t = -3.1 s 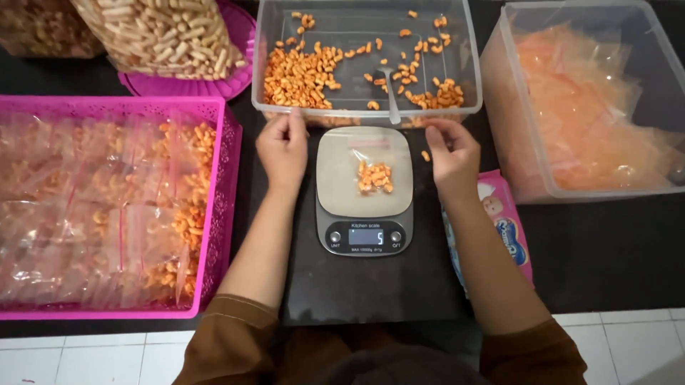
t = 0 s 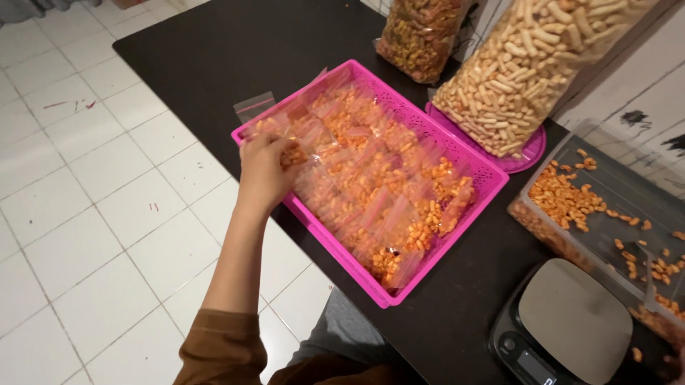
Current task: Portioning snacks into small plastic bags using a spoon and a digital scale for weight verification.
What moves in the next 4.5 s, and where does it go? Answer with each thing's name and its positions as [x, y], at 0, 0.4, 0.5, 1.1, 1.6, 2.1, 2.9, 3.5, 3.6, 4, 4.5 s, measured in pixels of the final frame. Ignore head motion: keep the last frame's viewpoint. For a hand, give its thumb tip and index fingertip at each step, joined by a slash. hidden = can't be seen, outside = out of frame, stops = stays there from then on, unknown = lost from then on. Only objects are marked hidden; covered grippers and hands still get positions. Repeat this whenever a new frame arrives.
small zip bag of orange snacks: hidden hidden hidden hidden hidden outside outside [663, 232] [654, 229] [668, 227] [667, 224]
left hand: [299, 170]/[296, 147] [312, 181]/[299, 143] [315, 178]/[301, 145] [626, 331]/[651, 312] [601, 222]/[619, 217] [595, 226]/[611, 222] outside [657, 220]/[638, 210] [654, 228]/[637, 205] [662, 222]/[662, 204] [667, 236]/[642, 228]

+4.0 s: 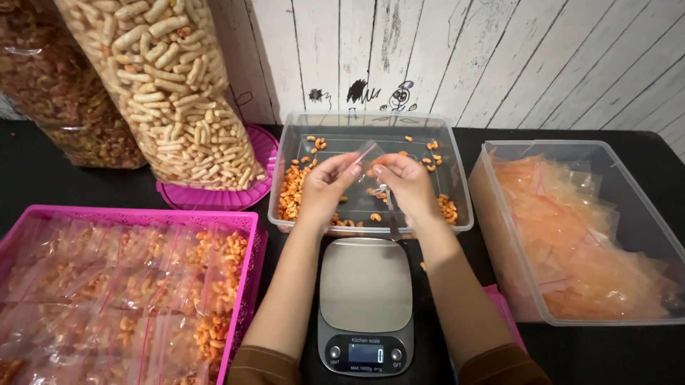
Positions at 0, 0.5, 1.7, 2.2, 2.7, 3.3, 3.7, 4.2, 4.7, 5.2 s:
small zip bag of orange snacks: [367, 166] [358, 169] [351, 166] [355, 169] [350, 168] [359, 172] [355, 172] [351, 169] [354, 171] [356, 174]
metal spoon: [391, 214] [391, 214] [453, 168] [430, 172] [395, 193] [438, 149] [421, 140] [398, 194] [435, 152] [426, 141]
left hand: [358, 168]/[353, 152] [366, 175]/[348, 183] [365, 179]/[345, 142] [362, 178]/[353, 146] [364, 181]/[355, 151] [378, 192]/[361, 154] [377, 189]/[362, 153] [368, 177]/[355, 147] [375, 184]/[357, 149] [382, 191]/[366, 157]
right hand: [373, 169]/[373, 161] [377, 173]/[369, 169] [447, 164]/[450, 172] [440, 153]/[432, 170] [406, 178]/[402, 183] [458, 139]/[452, 140] [451, 137]/[441, 135] [408, 179]/[405, 183] [458, 141]/[452, 145] [457, 134]/[450, 133]

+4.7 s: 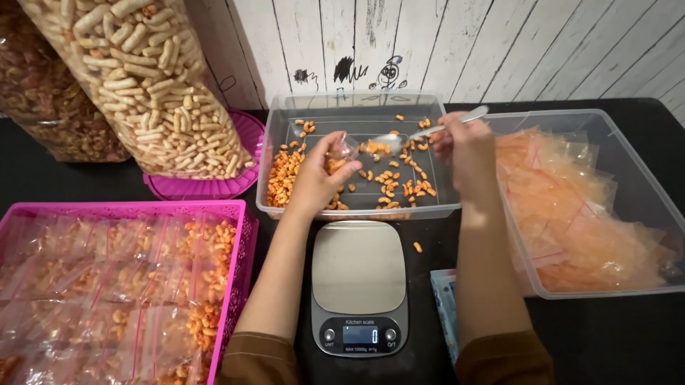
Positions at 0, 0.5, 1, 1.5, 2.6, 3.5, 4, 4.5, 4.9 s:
small zip bag of orange snacks: [340, 156] [343, 159] [341, 160] [340, 159] [327, 161] [332, 156] [340, 164] [329, 168] [330, 170]
metal spoon: [423, 132] [412, 121] [378, 175] [404, 144] [398, 143] [408, 137] [378, 137] [397, 133] [350, 159]
left hand: [362, 168]/[343, 133] [370, 175]/[353, 141] [365, 170]/[349, 139] [364, 169]/[348, 138] [318, 141]/[329, 126] [352, 168]/[334, 131] [363, 176]/[348, 137] [337, 152]/[334, 129] [330, 146]/[338, 133]
right hand: [447, 119]/[441, 124] [444, 112]/[438, 111] [385, 162]/[382, 164] [425, 133]/[419, 134] [421, 127]/[416, 129] [430, 122]/[424, 129] [394, 124]/[388, 126] [422, 117]/[417, 120] [364, 168]/[363, 156]

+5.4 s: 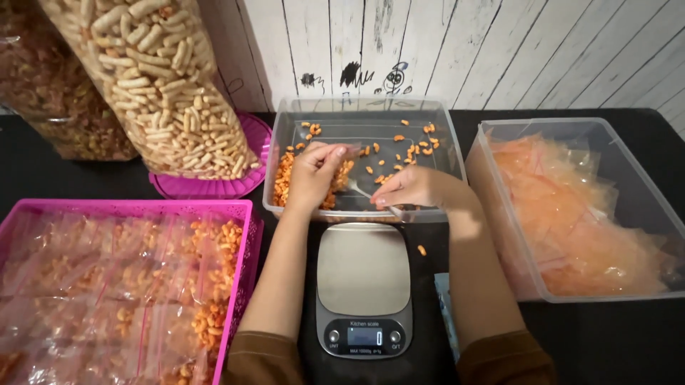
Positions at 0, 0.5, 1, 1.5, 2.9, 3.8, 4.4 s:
small zip bag of orange snacks: [341, 169] [344, 172] [361, 177] [362, 257] [364, 257] [42, 342] [22, 364]
left hand: [346, 149]/[349, 143] [349, 155]/[347, 148] [363, 156]/[360, 148] [356, 243]/[345, 227] [346, 237]/[337, 234] outside outside
right hand: [379, 203]/[374, 204] [400, 197]/[395, 195] [367, 156]/[364, 147] [380, 237]/[376, 223] [410, 221]/[408, 213] unknown

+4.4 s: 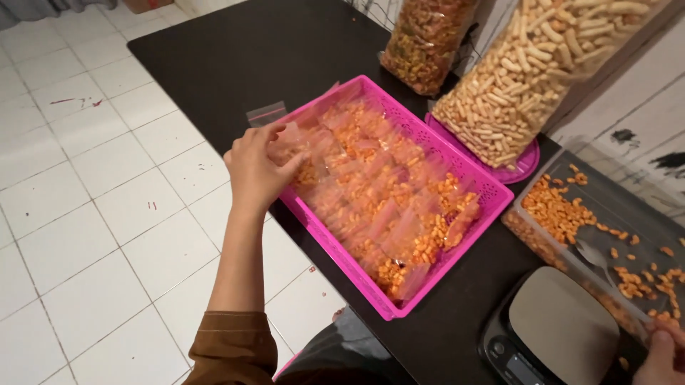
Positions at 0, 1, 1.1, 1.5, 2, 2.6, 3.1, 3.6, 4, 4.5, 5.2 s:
small zip bag of orange snacks: [305, 169] [292, 162] stops
small zip bag of orange snacks: hidden hidden hidden hidden hidden outside [638, 232] [628, 245] [645, 254] [611, 241] [622, 238]
metal spoon: [609, 276] [609, 276] [609, 276] [609, 276] [609, 276] [609, 276] [609, 276] [609, 276] [603, 276] [596, 276] [581, 276]
left hand: [306, 155]/[286, 125] [419, 183]/[410, 149] [520, 242]/[521, 199] [631, 223]/[641, 211] [600, 223]/[600, 219] [598, 224]/[598, 218] [634, 222]/[644, 196] [626, 248]/[626, 238] [637, 264]/[642, 251] [612, 247]/[621, 226] [635, 252]/[647, 227]
right hand: [665, 331]/[658, 324] [642, 328]/[640, 320] [640, 329]/[637, 321] [649, 330]/[651, 325] outside outside [644, 241]/[649, 227] [645, 257]/[660, 245] [647, 260]/[649, 248] [645, 297]/[640, 304] [623, 309]/[611, 309]

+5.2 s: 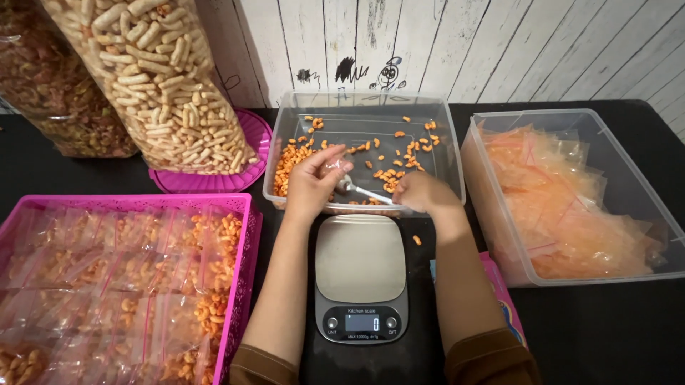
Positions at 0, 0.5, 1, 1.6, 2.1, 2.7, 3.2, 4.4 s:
small zip bag of orange snacks: [338, 166] [332, 164] [324, 161] [327, 153] [334, 159] [323, 154] [320, 154] [326, 154]
metal spoon: [367, 192] [375, 155] [368, 159] [400, 128] [369, 138] [376, 144] [377, 157] [381, 169]
left hand: [352, 169]/[344, 145] [343, 163]/[334, 140] [317, 150]/[328, 139] [337, 161]/[326, 130] [361, 177]/[339, 143] [346, 157]/[328, 141] [341, 153]/[324, 138] [353, 163]/[330, 141]
right hand: [395, 199]/[394, 201] [392, 146]/[390, 146] [384, 140]/[377, 145] [444, 102]/[429, 114] [389, 113]/[381, 123] [408, 124]/[399, 128] [403, 132]/[393, 142] [403, 141]/[396, 147]

